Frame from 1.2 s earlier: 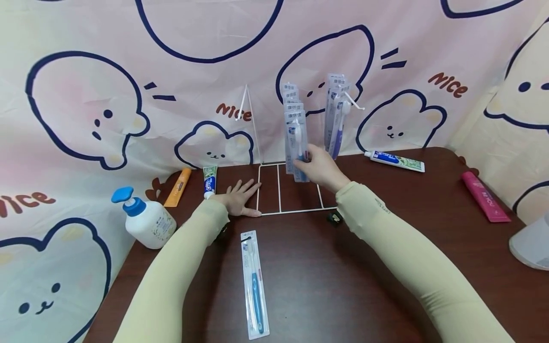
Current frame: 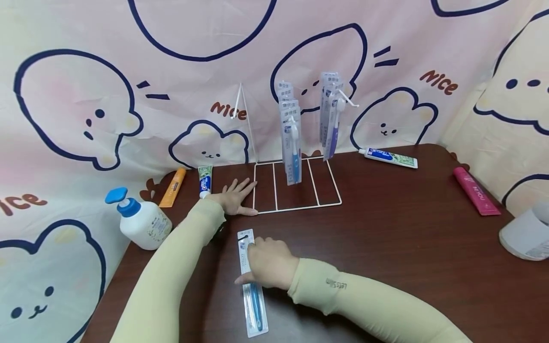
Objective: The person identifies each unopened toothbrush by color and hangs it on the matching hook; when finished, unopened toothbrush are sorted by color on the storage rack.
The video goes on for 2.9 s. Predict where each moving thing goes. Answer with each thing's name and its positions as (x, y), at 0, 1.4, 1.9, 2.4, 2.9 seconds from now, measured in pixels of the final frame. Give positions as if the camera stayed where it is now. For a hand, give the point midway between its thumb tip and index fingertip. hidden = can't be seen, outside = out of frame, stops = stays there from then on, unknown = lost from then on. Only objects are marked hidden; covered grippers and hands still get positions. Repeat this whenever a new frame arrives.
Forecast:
packaged blue toothbrush: (252, 284) (297, 204) (309, 164) (299, 160) hidden
right hand: (241, 268) (304, 217) (304, 181) (296, 174) unknown

